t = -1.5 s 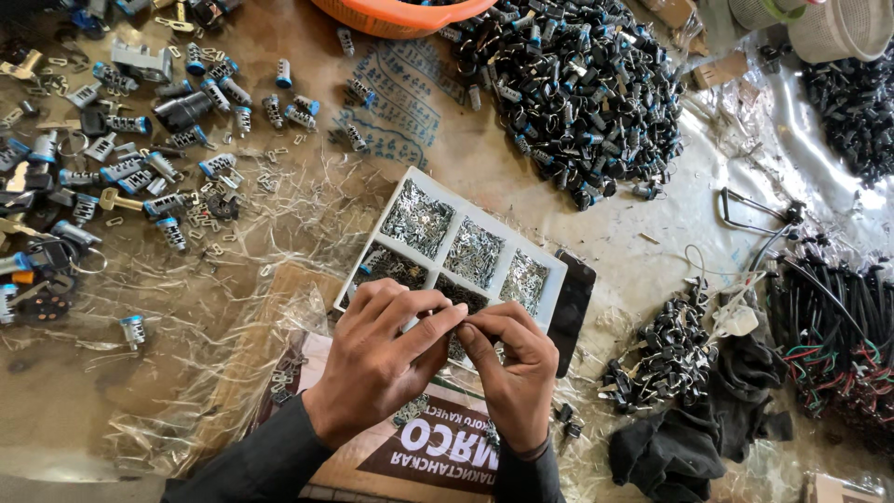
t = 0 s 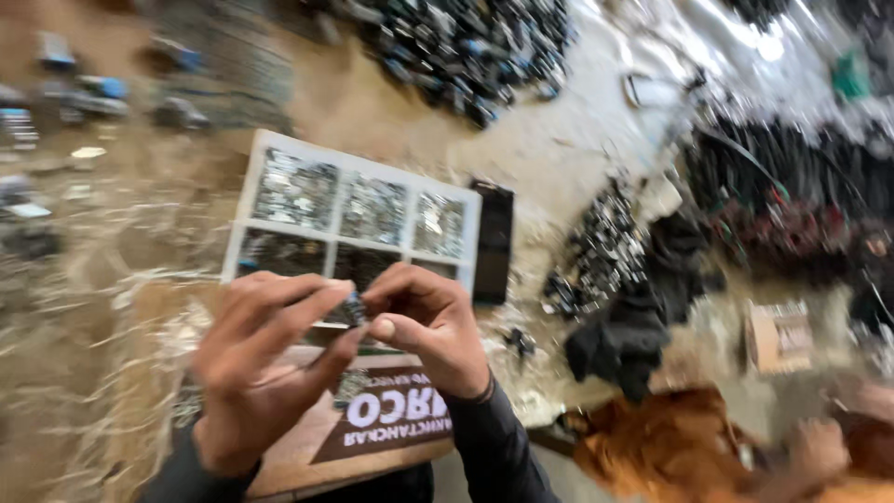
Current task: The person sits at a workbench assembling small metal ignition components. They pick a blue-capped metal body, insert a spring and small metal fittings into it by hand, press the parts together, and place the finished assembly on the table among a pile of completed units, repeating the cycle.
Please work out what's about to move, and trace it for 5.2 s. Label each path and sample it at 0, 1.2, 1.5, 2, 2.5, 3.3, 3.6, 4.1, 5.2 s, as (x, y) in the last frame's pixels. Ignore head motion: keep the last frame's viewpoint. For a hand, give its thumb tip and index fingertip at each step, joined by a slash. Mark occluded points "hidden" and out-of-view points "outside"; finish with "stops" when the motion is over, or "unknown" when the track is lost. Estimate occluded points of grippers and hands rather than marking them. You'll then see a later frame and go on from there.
blue-capped metal lock cylinder: (352, 307) (264, 497) (313, 494) (350, 489) (343, 465) (341, 456) (354, 467) (357, 478) outside
left hand: (356, 332)/(339, 291) outside/(239, 470) outside/(302, 466) outside/(346, 460) (344, 490)/(343, 443) (339, 480)/(338, 433) (349, 489)/(350, 442) (349, 491)/(364, 447) outside/(103, 482)
right hand: (367, 323)/(368, 302) (313, 483)/(349, 405) (359, 483)/(353, 470) (372, 424)/(376, 411) (386, 421)/(395, 416) (382, 417)/(389, 406) (372, 458)/(378, 450) (368, 472)/(378, 454) (204, 478)/(222, 394)

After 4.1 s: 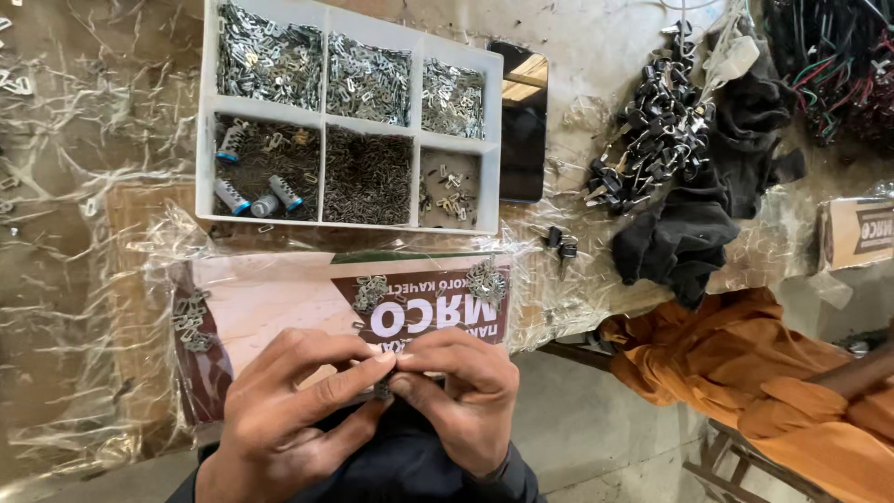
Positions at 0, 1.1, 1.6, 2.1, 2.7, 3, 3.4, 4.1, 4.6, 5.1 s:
blue-capped metal lock cylinder: (383, 386) (134, 419) (344, 423) (371, 395) (382, 392) (392, 408) (376, 391) (394, 390) (410, 396) (418, 396)
left hand: (377, 400)/(385, 353) (162, 435)/(93, 396) (340, 442)/(329, 385) (370, 422)/(362, 368) (378, 411)/(380, 365) (384, 424)/(390, 377) (376, 407)/(371, 360) (390, 410)/(391, 360) (401, 419)/(408, 368) (408, 425)/(414, 369)
right hand: (397, 381)/(404, 361) (223, 392)/(225, 306) (363, 449)/(373, 435) (415, 386)/(427, 378) (403, 405)/(406, 380) (415, 381)/(425, 360) (432, 355)/(478, 309) (421, 385)/(475, 322) (445, 409)/(449, 402) (447, 392)/(466, 387)

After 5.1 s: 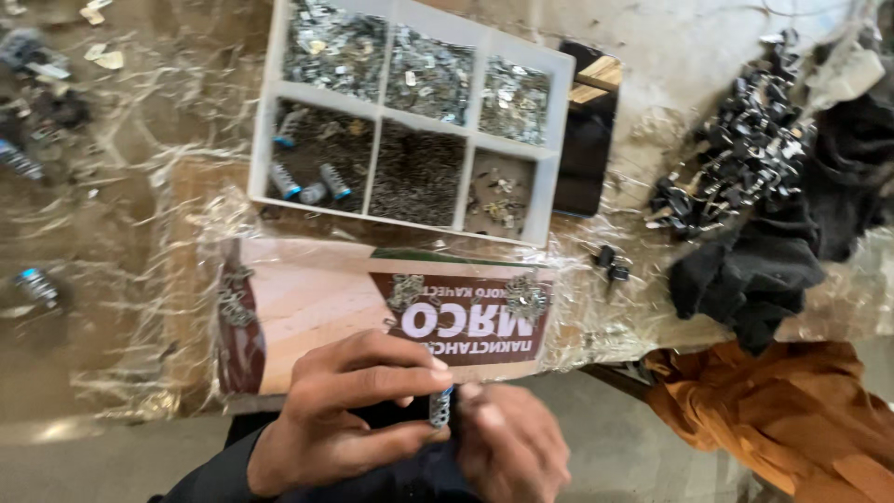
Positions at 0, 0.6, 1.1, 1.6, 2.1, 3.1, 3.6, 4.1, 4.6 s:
blue-capped metal lock cylinder: (440, 407) (439, 411) (358, 383) (408, 409) (413, 410) (402, 414) (170, 400) (310, 390) (306, 384)
left hand: (427, 434)/(439, 379) (432, 429)/(445, 388) (363, 405)/(357, 354) (401, 427)/(406, 377) (402, 439)/(409, 383) (396, 431)/(397, 384) (202, 418)/(139, 375) (313, 411)/(295, 362) (311, 403)/(296, 356)
right hand: (472, 405)/(492, 405) (451, 414)/(467, 403) (408, 361)/(445, 310) (413, 425)/(425, 424) (440, 434)/(445, 423) (436, 405)/(447, 374) (267, 335)/(265, 265) (375, 383)/(383, 375) (378, 394)/(362, 378)

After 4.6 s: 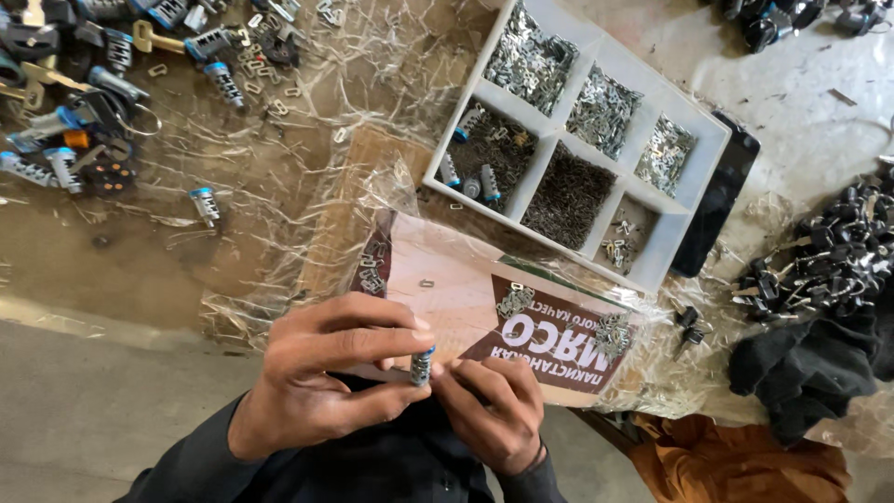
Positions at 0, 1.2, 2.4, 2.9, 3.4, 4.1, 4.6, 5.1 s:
blue-capped metal lock cylinder: (420, 367) (441, 393) (494, 422) (497, 412) (484, 386) (503, 389) (485, 382) hidden
black-headed keys: (689, 326) (689, 326) (689, 326) (689, 326) (689, 326) (556, 411) (505, 380) hidden
left hand: (414, 385)/(424, 340) (427, 411)/(443, 362) (480, 446)/(503, 393) (481, 433)/(506, 383) (466, 393)/(488, 373) (494, 392)/(510, 376) (485, 394)/(490, 368) (448, 371)/(436, 343)
right hand: (445, 390)/(442, 371) (458, 362)/(466, 336) (507, 428)/(539, 428) (505, 435)/(526, 400) (652, 357)/(677, 354) (563, 418)/(581, 404) (505, 388)/(520, 374) (586, 319)/(591, 310)

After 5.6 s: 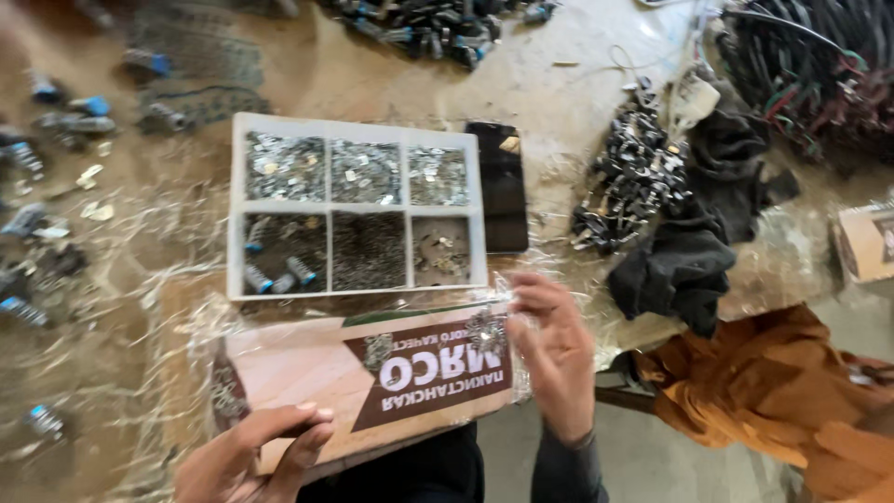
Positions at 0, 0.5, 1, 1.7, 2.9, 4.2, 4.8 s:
blue-capped metal lock cylinder: hidden hidden hidden hidden hidden (363, 229) (370, 258)
left hand: (317, 421)/(299, 404) (357, 407)/(339, 373) (356, 386)/(376, 347) (371, 384)/(385, 339) (270, 276)/(280, 245) (371, 258)/(354, 205) (386, 272)/(365, 223)
right hand: (510, 314)/(522, 282) (495, 345)/(513, 326) (463, 367)/(485, 347) (436, 387)/(444, 367) (398, 371)/(416, 338) (393, 231)/(390, 220) (409, 255)/(408, 234)

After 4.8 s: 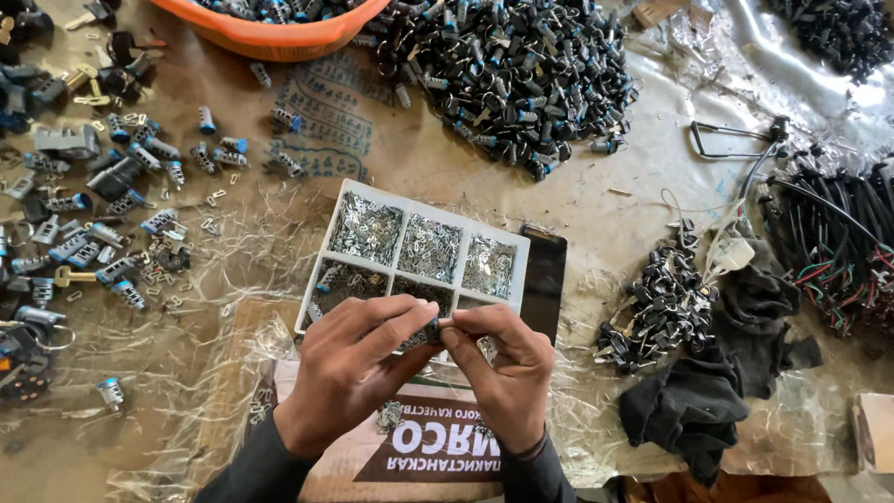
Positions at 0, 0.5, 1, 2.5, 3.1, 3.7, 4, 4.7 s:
left hand: (431, 350)/(428, 307) (435, 352)/(439, 313) (428, 353)/(433, 307) (428, 345)/(425, 304) (427, 349)/(424, 303) (424, 347)/(428, 302) (423, 345)/(429, 300) (416, 324)/(422, 279)
right hand: (451, 336)/(455, 319) (456, 344)/(465, 324) (444, 320)/(450, 294) (446, 322)/(446, 322) (451, 329)/(446, 326) (450, 323)/(444, 328) (451, 328)/(451, 326) (438, 295)/(445, 288)

